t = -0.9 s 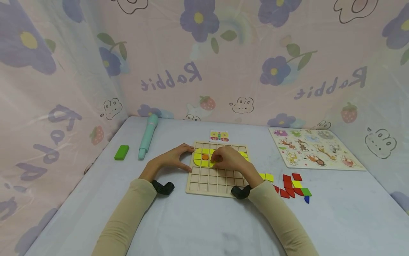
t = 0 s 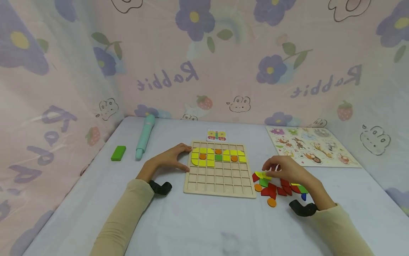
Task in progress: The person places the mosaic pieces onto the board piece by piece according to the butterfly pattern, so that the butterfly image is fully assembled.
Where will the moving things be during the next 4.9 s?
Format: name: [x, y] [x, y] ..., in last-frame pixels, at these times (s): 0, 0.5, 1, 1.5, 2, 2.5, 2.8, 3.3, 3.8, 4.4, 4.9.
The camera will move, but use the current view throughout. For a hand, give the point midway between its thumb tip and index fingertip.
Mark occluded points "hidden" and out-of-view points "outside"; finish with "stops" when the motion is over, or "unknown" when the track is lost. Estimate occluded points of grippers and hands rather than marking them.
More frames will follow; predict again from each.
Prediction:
green square mosaic tile: [264, 183] [263, 183] [263, 183] [258, 173] [224, 163] [219, 164] stops
yellow square mosaic tile: [267, 176] [267, 176] [267, 176] [267, 176] [267, 176] [267, 176] [267, 176] [267, 176] [266, 174] [252, 163] [229, 162]
right hand: [266, 175] [266, 183] [266, 185] [259, 175] [225, 165] [220, 165] [220, 165] [250, 165] [268, 176] [254, 165] [231, 164]

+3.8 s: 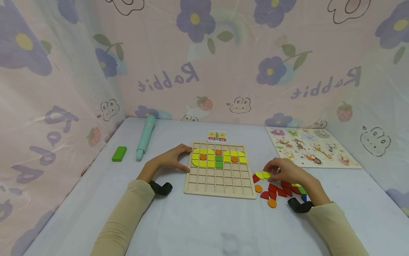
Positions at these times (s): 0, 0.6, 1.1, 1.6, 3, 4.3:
yellow square mosaic tile: [267, 175] [252, 164] [230, 163] stops
yellow square mosaic tile: [294, 183] [294, 183] [294, 183] [294, 183] [293, 183] [268, 168]
right hand: [268, 177] [254, 166] [232, 164] [228, 166] [295, 181] [269, 171]

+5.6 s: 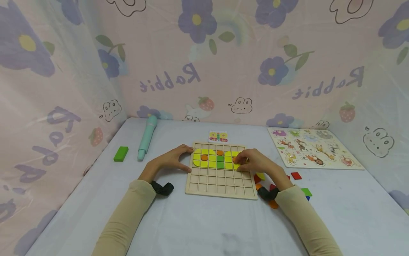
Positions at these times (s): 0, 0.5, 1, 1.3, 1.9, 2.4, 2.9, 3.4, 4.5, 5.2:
yellow quarter-circle mosaic tile: [261, 176] [261, 176] [261, 174] [262, 171] [254, 168] [246, 167] stops
right hand: [238, 168] [254, 167] [264, 175] [264, 173] [255, 171] [247, 169] [246, 169] [247, 167] [284, 177] [295, 176]

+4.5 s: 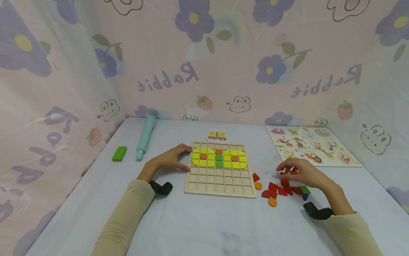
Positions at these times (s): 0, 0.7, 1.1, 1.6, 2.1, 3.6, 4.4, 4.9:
red quarter-circle mosaic tile: [256, 178] [256, 178] [256, 178] [256, 178] [256, 178] [240, 165] [193, 168] [194, 168]
right hand: [282, 176] [293, 174] [291, 174] [259, 178] [257, 180] [240, 169] [194, 171] [194, 170]

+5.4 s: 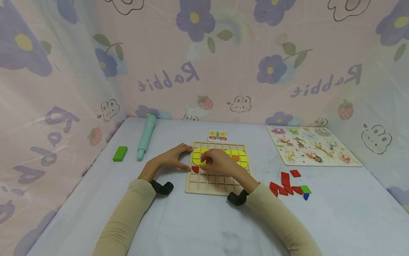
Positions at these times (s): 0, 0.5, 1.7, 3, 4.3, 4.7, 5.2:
red square mosaic tile: [285, 175] hidden [284, 175] [213, 164] [203, 170] stops
right hand: [204, 167] [253, 168] [286, 176] [214, 167] [213, 165] [252, 163] [289, 168]

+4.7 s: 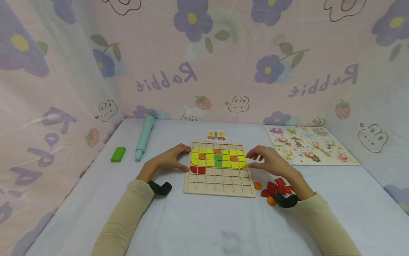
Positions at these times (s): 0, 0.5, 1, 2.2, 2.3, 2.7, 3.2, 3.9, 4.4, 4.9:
red square mosaic tile: [293, 173] [293, 173] [293, 172] [217, 168] [213, 169] stops
right hand: [250, 163] [287, 167] [295, 174] [216, 171] [213, 171] [211, 171] [210, 172] [247, 169] [291, 180] [306, 188]

